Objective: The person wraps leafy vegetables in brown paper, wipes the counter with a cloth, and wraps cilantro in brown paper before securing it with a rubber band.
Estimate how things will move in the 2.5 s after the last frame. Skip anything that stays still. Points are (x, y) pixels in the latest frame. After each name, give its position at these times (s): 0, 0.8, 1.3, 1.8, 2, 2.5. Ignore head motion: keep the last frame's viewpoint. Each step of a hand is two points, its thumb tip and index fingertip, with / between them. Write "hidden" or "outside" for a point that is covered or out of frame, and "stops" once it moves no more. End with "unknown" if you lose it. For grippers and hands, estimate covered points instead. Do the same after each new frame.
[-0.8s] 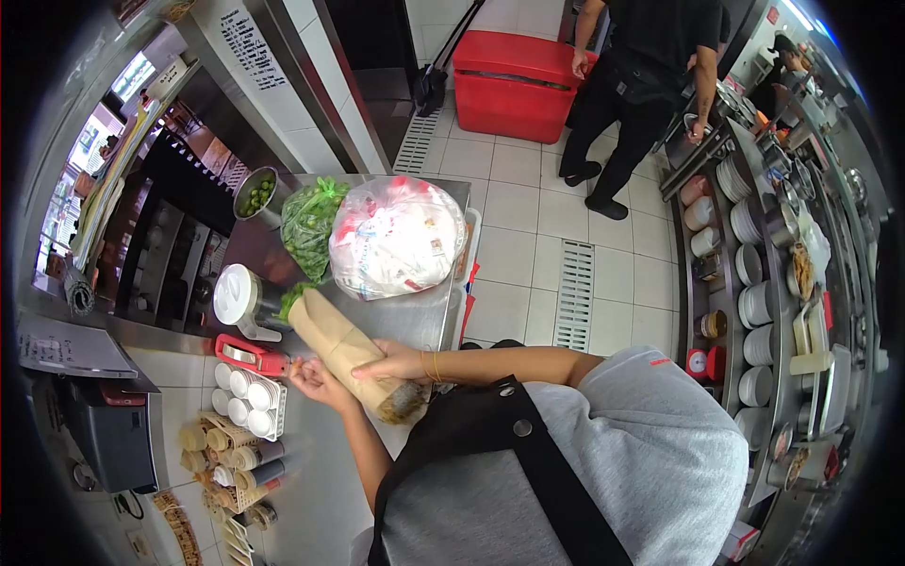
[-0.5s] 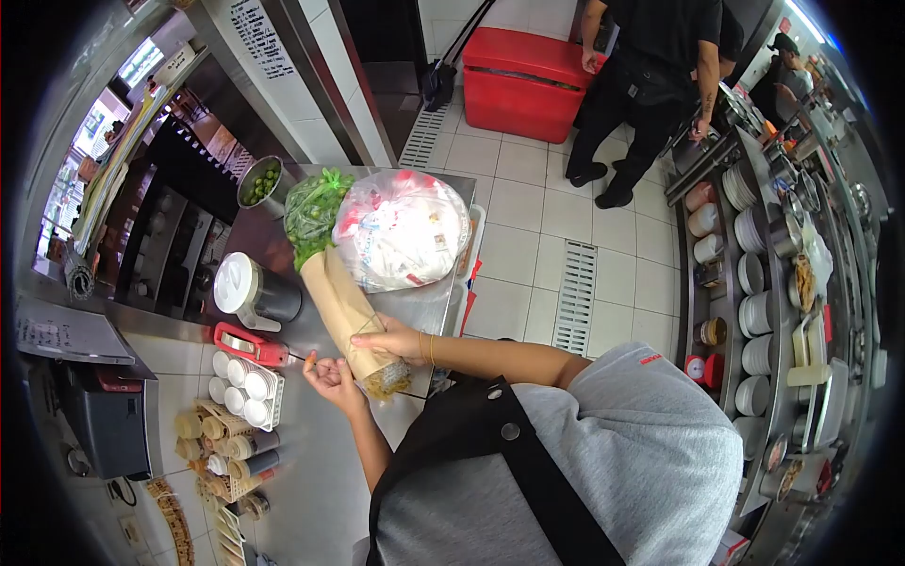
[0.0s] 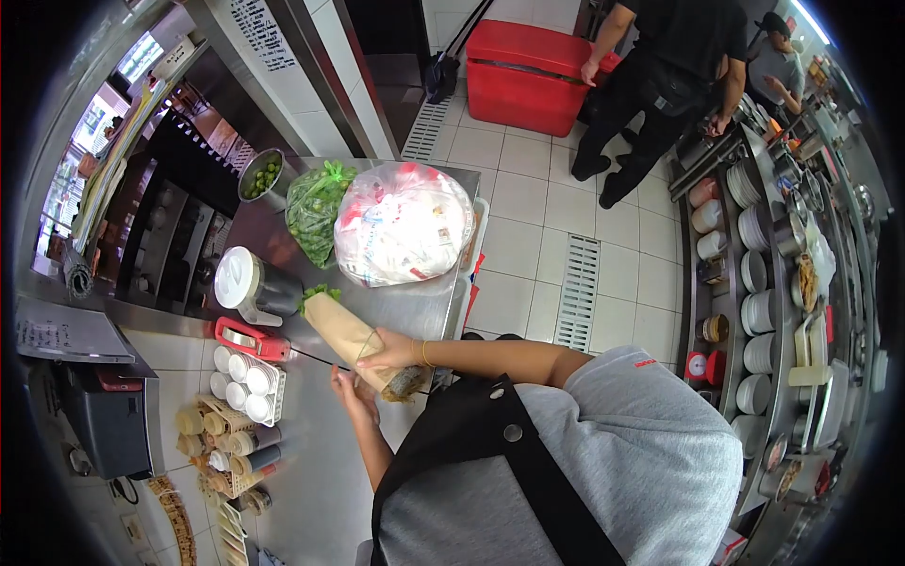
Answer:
leafy greens wrapped in brown paper: (359, 344) (336, 399) stops
yellow rubber band: hidden (427, 344) (428, 324) (402, 326) (356, 352) (343, 363)
left hand: (343, 370)/(332, 361) (430, 352)/(390, 331) (428, 337)/(396, 320) (385, 333)/(365, 317) (341, 353)/(319, 344) (339, 366)/(326, 359)
right hand: (359, 360)/(367, 339) (380, 297)/(382, 307) (397, 270)/(396, 276) (386, 298)/(384, 302) (382, 365)/(380, 366) (347, 352)/(337, 352)

